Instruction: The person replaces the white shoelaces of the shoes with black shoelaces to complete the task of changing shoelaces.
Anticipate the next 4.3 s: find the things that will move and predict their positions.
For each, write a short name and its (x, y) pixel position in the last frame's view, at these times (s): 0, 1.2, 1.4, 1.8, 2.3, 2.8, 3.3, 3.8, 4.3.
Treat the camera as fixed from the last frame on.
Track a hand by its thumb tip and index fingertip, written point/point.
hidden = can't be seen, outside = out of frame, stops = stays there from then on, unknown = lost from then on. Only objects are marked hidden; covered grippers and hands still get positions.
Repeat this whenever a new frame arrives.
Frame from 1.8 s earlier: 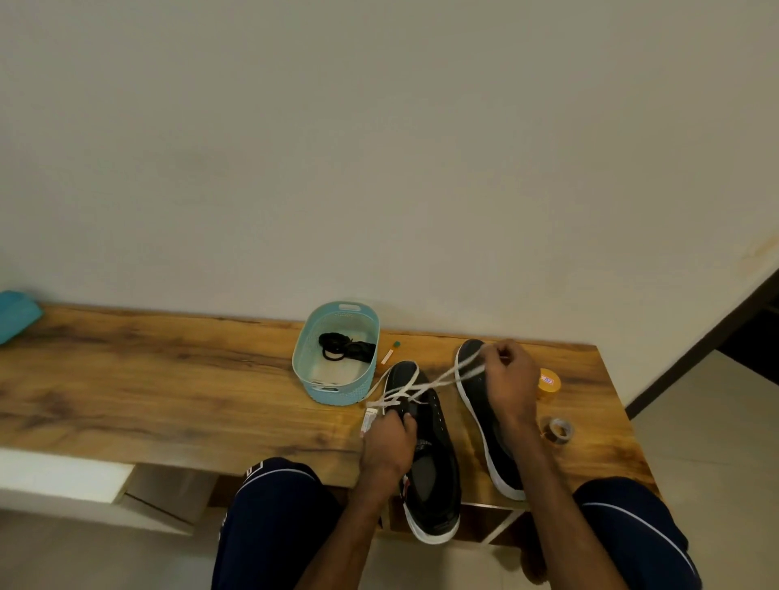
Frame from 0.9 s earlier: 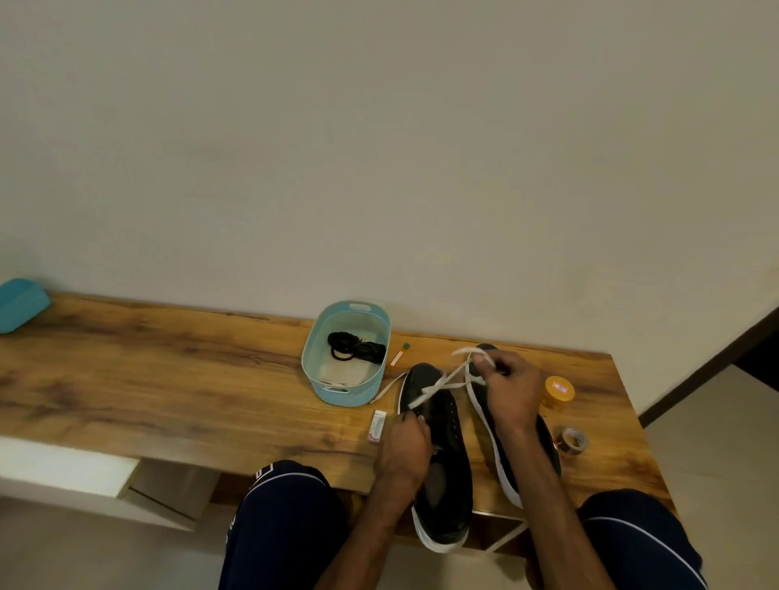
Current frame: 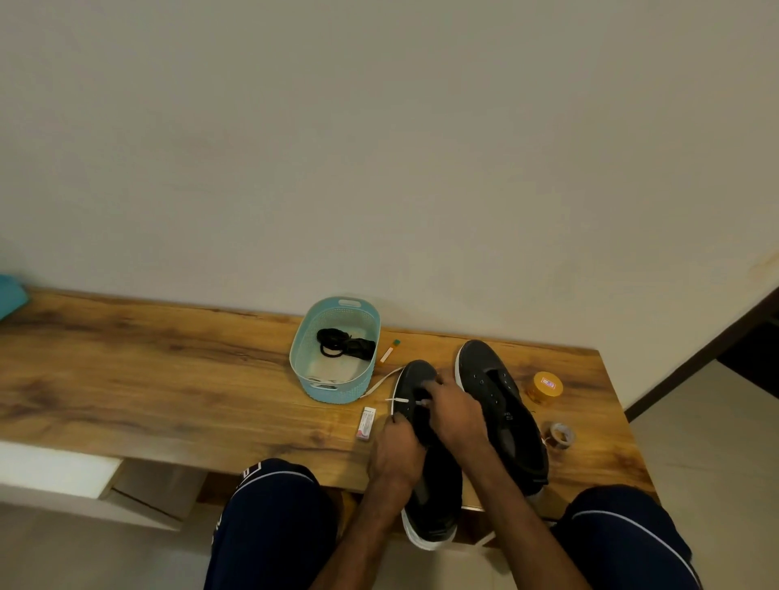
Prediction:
white shoelace: (408, 400) (425, 401) (432, 420) (464, 452) (489, 522) (480, 502) (516, 494) (526, 444) (638, 432)
black sneaker with white sole: (430, 456) (467, 522) stops
left hand: (412, 431)/(406, 419) (419, 400)/(423, 392) (419, 418)/(423, 409) (442, 443)/(447, 433) (476, 476)/(489, 470) (478, 476)/(492, 464) (487, 491)/(505, 482) (512, 456)/(528, 480) (619, 333)/(615, 362)
right hand: (429, 400)/(420, 379) (431, 411)/(421, 396) (448, 429)/(439, 402) (473, 469)/(469, 430) (496, 464)/(468, 508) (486, 478)/(451, 487) (515, 458)/(476, 447) (528, 402)/(509, 416) (674, 389)/(615, 495)

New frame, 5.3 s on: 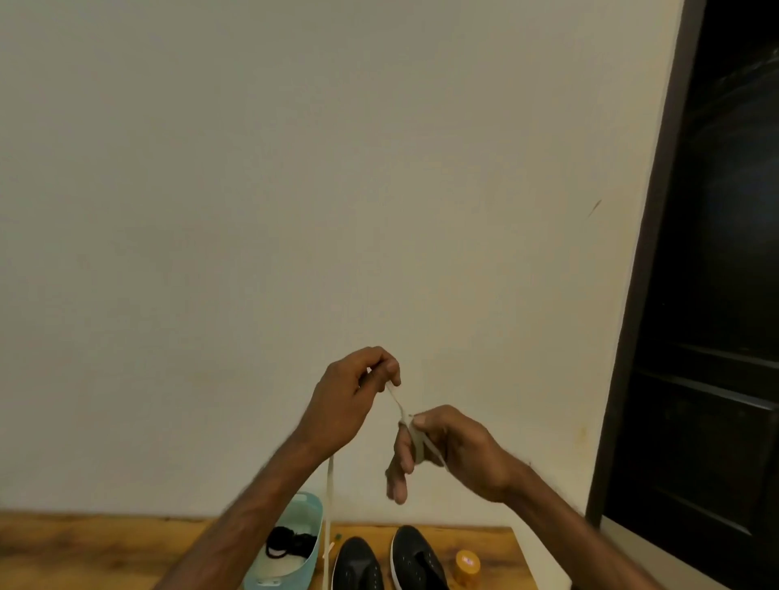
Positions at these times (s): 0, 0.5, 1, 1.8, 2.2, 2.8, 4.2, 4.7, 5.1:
white shoelace: (413, 435) (451, 347) (417, 421) (433, 435) (437, 447) (414, 476) (398, 471) (387, 474) (392, 494)
left hand: (392, 364)/(400, 382) (433, 390)/(439, 411) (416, 371)/(407, 384) (417, 444)/(405, 448) (423, 410)/(422, 431) (410, 443)/(404, 451) (402, 468)/(399, 466) (376, 495)/(383, 491) (383, 526)/(378, 520)
right hand: (411, 412)/(395, 466) (472, 305)/(408, 317) (433, 359)/(380, 442) (444, 373)/(386, 438) (452, 362)/(384, 444) (429, 405)/(366, 467) (423, 428)/(360, 450) (362, 480)/(355, 477) (378, 492)/(359, 490)

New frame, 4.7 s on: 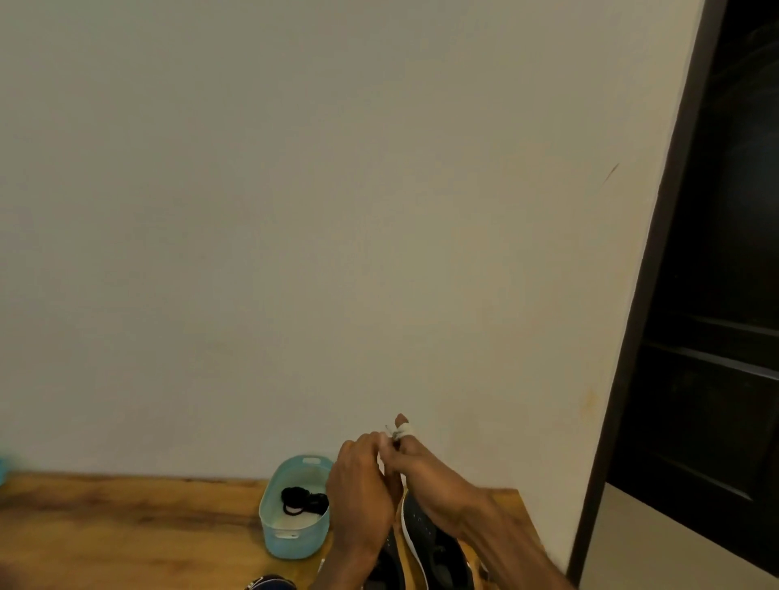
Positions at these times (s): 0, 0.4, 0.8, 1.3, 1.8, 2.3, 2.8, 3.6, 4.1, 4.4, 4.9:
white shoelace: (400, 432) (406, 451) (388, 472) (359, 486) (360, 491) (360, 489) (307, 478) (291, 511) (282, 530) stops
black sneaker with white sole: (435, 550) (435, 550) (435, 550) (435, 550) (435, 550) (435, 550) (435, 550) (435, 550) (390, 486) (409, 495) (417, 525)
left hand: (390, 452)/(397, 449) (397, 481)/(392, 475) (381, 499)/(380, 486) (343, 508)/(344, 496) (357, 490)/(359, 488) (341, 506)/(359, 487) (263, 501)/(270, 477) (301, 497)/(302, 480) (375, 585)/(357, 542) (366, 571)/(357, 545) (370, 570)/(361, 550)
right hand: (377, 437)/(370, 436) (392, 450)/(374, 448) (380, 469)/(366, 463) (341, 513)/(334, 487) (361, 477)/(336, 487) (365, 474)/(345, 487) (309, 475)/(311, 487) (326, 497)/(323, 482) (439, 557)/(435, 522) (430, 571)/(425, 524) (429, 577)/(430, 563)

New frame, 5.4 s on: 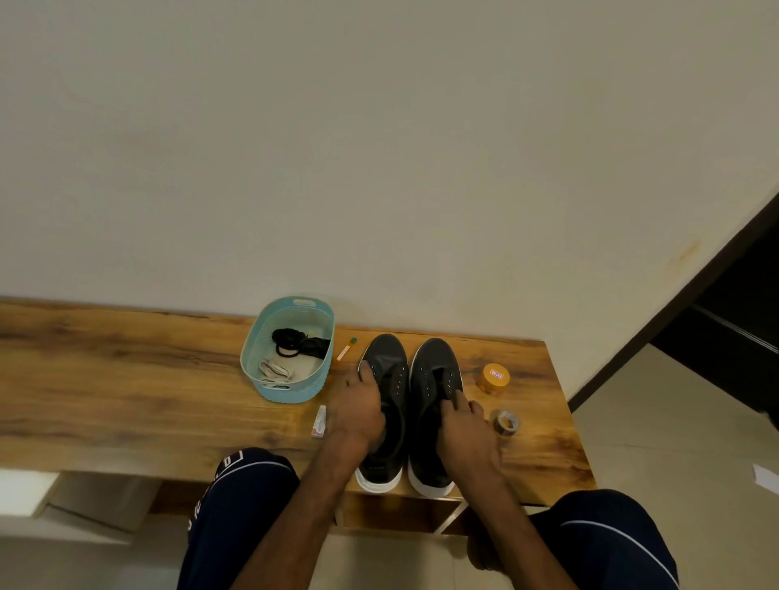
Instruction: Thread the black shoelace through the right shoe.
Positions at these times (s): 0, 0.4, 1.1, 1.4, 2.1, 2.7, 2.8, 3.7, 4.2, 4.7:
black sneaker with white sole: (433, 414) (434, 400) (434, 400) (434, 400) (436, 404) (444, 421) (448, 420) (445, 426) stops
black shoelace: (316, 348) (316, 348) (304, 346) (303, 324) (499, 394) (506, 420) (503, 428) (489, 442) stops
left hand: (376, 404)/(362, 360) (314, 375)/(295, 336) (302, 411)/(285, 371) (294, 403)/(281, 367) (456, 436)/(452, 424) (473, 440)/(470, 429) (479, 428)/(479, 415) (469, 404)/(486, 392) (464, 428)/(474, 412) (452, 408)/(439, 394)
right hand: (440, 428)/(440, 401) (370, 375)/(366, 360) (319, 342)/(316, 344) (317, 326)/(319, 318) (499, 404)/(498, 391) (515, 404)/(508, 419) (519, 414)/(510, 418) (513, 395)/(510, 412) (553, 449)/(548, 442) (549, 410)/(551, 401)

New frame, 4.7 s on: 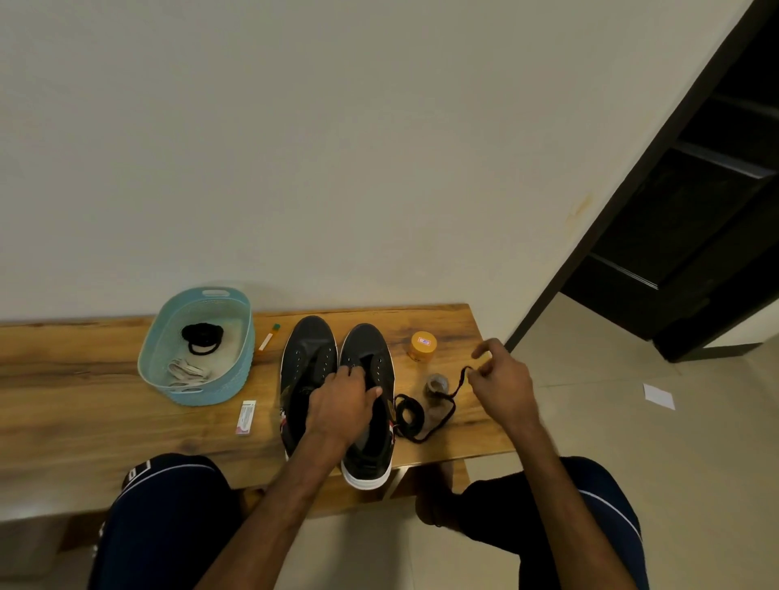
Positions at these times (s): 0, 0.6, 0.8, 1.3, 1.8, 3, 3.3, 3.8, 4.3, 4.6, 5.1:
black sneaker with white sole: (368, 401) (369, 403) (370, 403) (371, 421) (373, 431) (371, 426) (370, 435) (367, 436) (378, 437) stops
black shoelace: (416, 415) (419, 419) (419, 420) (416, 422) (418, 435) (422, 436) (418, 437) (426, 434) (439, 421) stops
left hand: (379, 384)/(366, 371) (384, 376)/(370, 376) (381, 376)/(370, 374) (380, 382)/(375, 378) (389, 396)/(389, 385) (372, 371)/(373, 370) (358, 365)/(365, 365) (360, 394)/(342, 394) (345, 393)/(357, 394) (348, 382)/(355, 396) (359, 381)/(359, 383)
right hand: (470, 371)/(471, 363) (447, 359)/(441, 365) (423, 390)/(424, 397) (409, 381)/(405, 379) (400, 389)/(401, 387) (384, 372)/(378, 371) (378, 380)/(377, 377) (378, 370)/(373, 370) (366, 390)/(364, 391) (370, 395)/(364, 393) (368, 383)/(365, 381)

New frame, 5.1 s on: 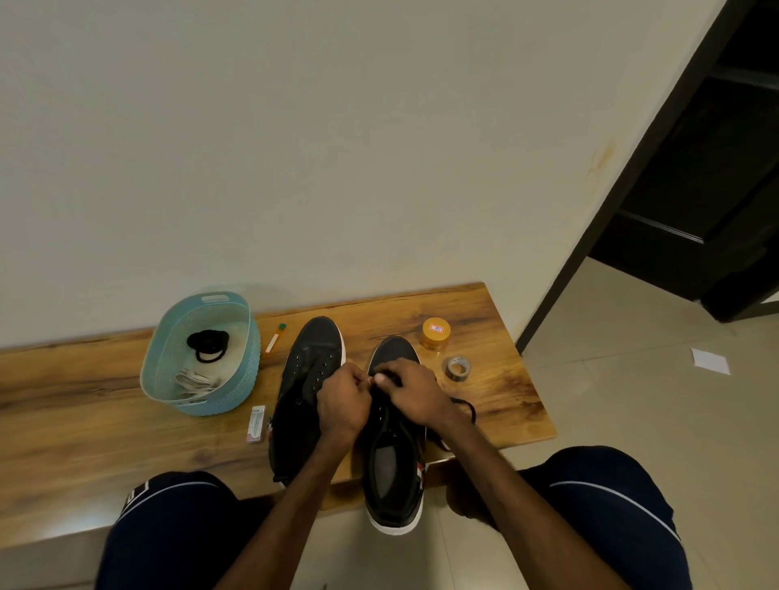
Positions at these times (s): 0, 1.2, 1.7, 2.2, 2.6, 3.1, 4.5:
black shoelace: (460, 414) (441, 403) (447, 401) (442, 392) (427, 406) (440, 378) (349, 382)
left hand: (366, 377)/(366, 380) (354, 357)/(356, 376) (339, 329)/(346, 339) (332, 338)/(335, 347) (321, 347)/(325, 361) (322, 344)/(322, 358) (335, 362)/(346, 373)
right hand: (376, 379)/(374, 377) (369, 397)/(374, 362) (370, 394)/(374, 361) (370, 394)/(374, 361) (403, 385)/(409, 373) (429, 324)/(436, 333) (425, 404)/(428, 395)

